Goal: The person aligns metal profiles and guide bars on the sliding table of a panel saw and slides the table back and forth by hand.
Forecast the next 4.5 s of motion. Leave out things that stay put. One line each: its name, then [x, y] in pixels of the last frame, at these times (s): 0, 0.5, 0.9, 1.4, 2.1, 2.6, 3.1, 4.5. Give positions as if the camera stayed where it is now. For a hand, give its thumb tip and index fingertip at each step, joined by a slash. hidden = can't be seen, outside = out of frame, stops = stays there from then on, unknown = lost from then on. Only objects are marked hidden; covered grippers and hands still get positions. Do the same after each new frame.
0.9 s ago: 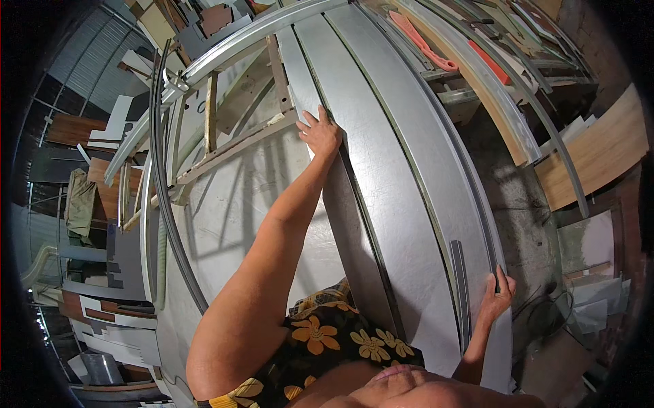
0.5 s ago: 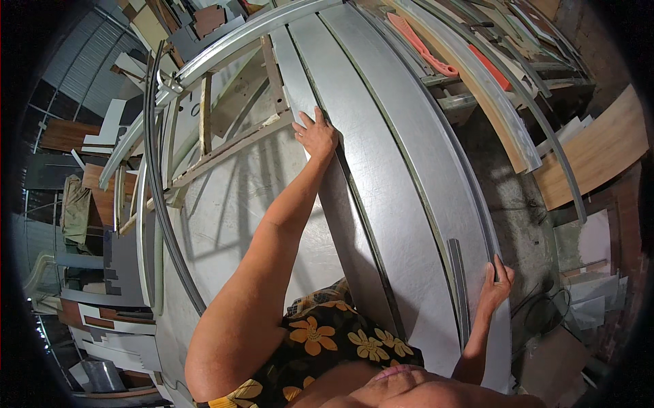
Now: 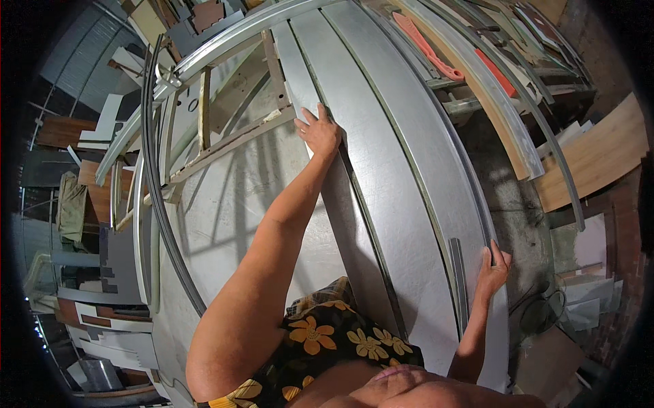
silver sliding saw table: [388, 173] [389, 171] [386, 165] [381, 154] [376, 139] [371, 132] [358, 117] [342, 104]
long thin grey strip: [464, 161] [463, 159] [461, 154] [451, 137] [441, 117] [431, 107] [411, 89] [396, 69]
left hand: [328, 119]/[319, 104] [328, 120]/[319, 104] [324, 115]/[317, 100] [320, 106]/[313, 92] [316, 97]/[308, 84] [310, 91]/[303, 80] [309, 94]/[301, 80] [303, 88]/[295, 75]
right hand: [487, 251]/[494, 243] [484, 239]/[491, 231] [481, 227]/[487, 220] [472, 193]/[478, 187] [462, 169]/[469, 164] [450, 149]/[456, 142] [427, 115]/[432, 108] [389, 64]/[393, 59]

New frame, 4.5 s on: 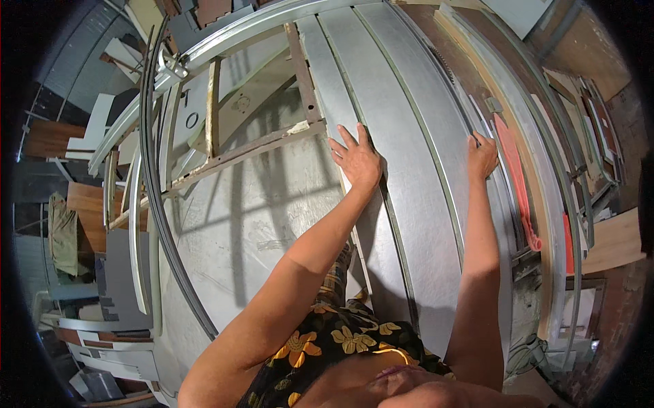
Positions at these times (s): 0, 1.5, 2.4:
silver sliding saw table: [414, 189] [410, 170] [403, 149]
long thin grey strip: [476, 148] [474, 117] [468, 104]
right hand: [470, 138]/[475, 132] [464, 107]/[473, 102] [436, 47]/[435, 48]

